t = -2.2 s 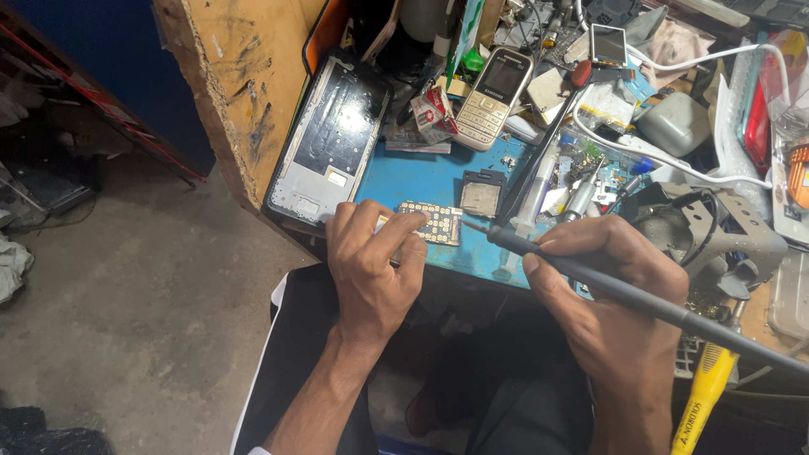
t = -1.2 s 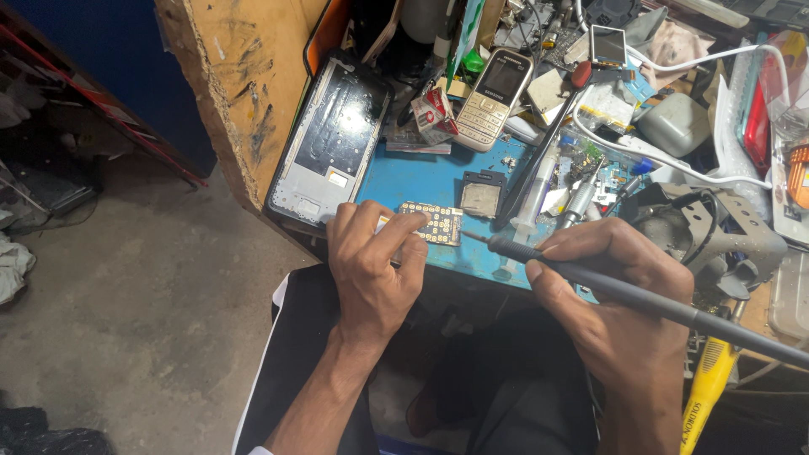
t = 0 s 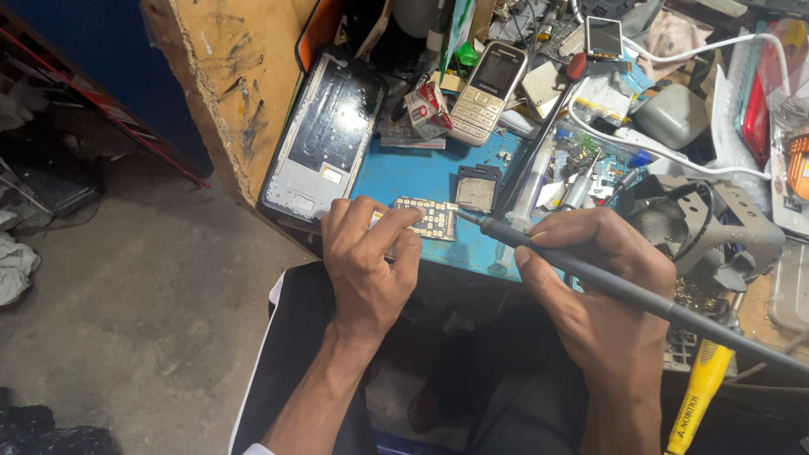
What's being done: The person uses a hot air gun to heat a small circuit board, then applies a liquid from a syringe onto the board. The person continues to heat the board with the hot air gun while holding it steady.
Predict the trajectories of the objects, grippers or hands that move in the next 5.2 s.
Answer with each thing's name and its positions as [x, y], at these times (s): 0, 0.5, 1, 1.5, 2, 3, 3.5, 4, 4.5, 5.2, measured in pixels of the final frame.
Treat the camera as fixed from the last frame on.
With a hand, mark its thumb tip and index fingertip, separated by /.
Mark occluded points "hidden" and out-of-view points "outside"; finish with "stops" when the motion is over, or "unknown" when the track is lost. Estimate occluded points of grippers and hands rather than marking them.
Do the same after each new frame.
gray soldering iron: [613, 284] [619, 287] [624, 287] [625, 292] [625, 287] [619, 285] [621, 284] [625, 286] [727, 371] [777, 409]
right hand: [525, 251]/[540, 238] [523, 253]/[541, 241] [526, 260]/[541, 246] [528, 265]/[541, 252] [527, 256]/[543, 243] [523, 252]/[540, 236] [523, 252]/[541, 237] [529, 251]/[545, 237] [673, 341]/[700, 346] [769, 423]/[793, 422]

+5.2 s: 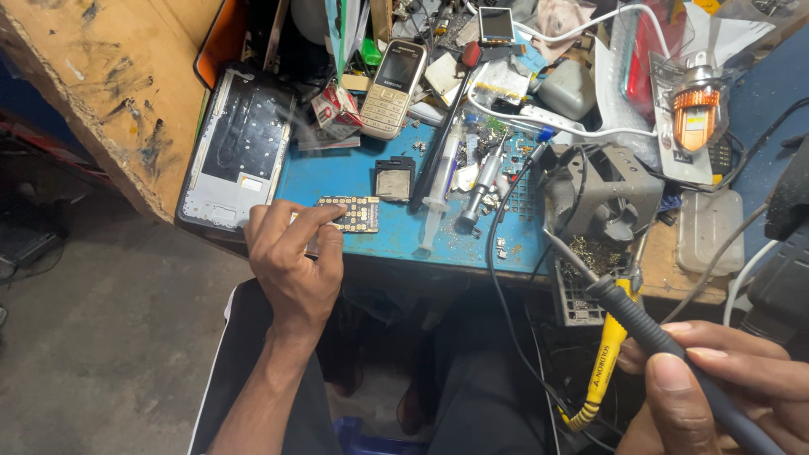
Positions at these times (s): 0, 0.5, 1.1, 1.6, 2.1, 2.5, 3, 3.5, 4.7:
gray soldering iron: [664, 348] [710, 323] [695, 307] [658, 324] [642, 301] stops
small white-backed LCD panel: hidden hidden hidden hidden hidden hidden [311, 237] [323, 231] [350, 236]
left hand: [330, 226]/[341, 209] [327, 224]/[341, 209] [330, 225]/[341, 208] [328, 224]/[341, 210] [329, 226]/[340, 211] [329, 226]/[340, 211] [323, 216]/[324, 198] [337, 209]/[327, 191] [358, 228]/[357, 198]
right hand: [672, 364]/[697, 360] [690, 336]/[705, 345] [641, 256]/[687, 256] [617, 291]/[699, 275] [627, 341]/[668, 314] [585, 386]/[567, 349] [455, 307]/[443, 299] [362, 233]/[384, 214] [387, 237]/[382, 236]

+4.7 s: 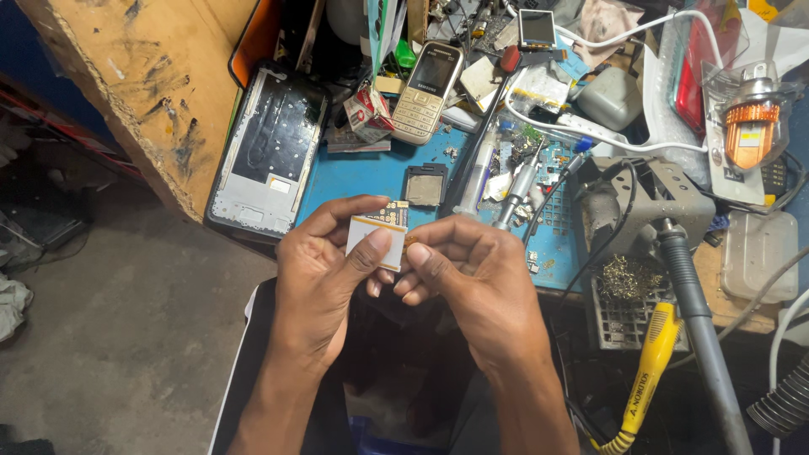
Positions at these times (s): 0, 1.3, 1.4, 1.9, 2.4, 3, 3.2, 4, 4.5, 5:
small white-backed LCD panel: [375, 243] [387, 232] [372, 227] [358, 217] [362, 222] stops
flux syringe: [474, 187] [474, 187] [474, 187] [474, 187] [469, 192] [486, 209] [496, 215] [487, 220] [483, 219] [491, 215]
left hand: [385, 236]/[384, 205] [403, 259]/[387, 210] [390, 246]/[371, 202] [381, 237]/[359, 195] [382, 244]/[367, 196] [385, 244]/[378, 196] [386, 245]/[379, 195] [386, 241]/[376, 199] stops
right hand: [414, 245]/[408, 243] [460, 225]/[460, 208] [492, 222]/[495, 208] [467, 236]/[478, 199] [443, 250]/[468, 193] [471, 253]/[497, 193] [503, 223]/[522, 198] [532, 210]/[553, 182] [491, 217]/[566, 169] [463, 212]/[581, 174]

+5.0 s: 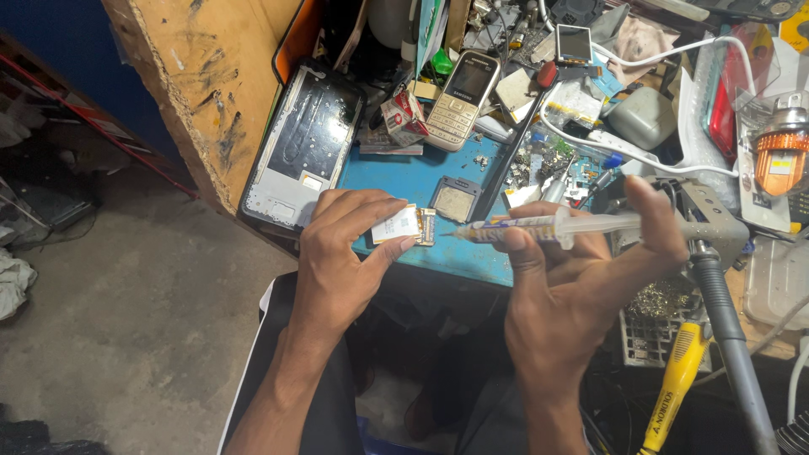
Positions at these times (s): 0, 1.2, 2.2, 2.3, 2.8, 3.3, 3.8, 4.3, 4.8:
flux syringe: [544, 227] [532, 224] [528, 227] [528, 227] [528, 229] [526, 233] stops
right hand: [501, 221]/[626, 192] [492, 214]/[598, 199] [488, 219]/[587, 205] [488, 218]/[587, 205] [488, 221]/[586, 207] [488, 224]/[582, 211] stops

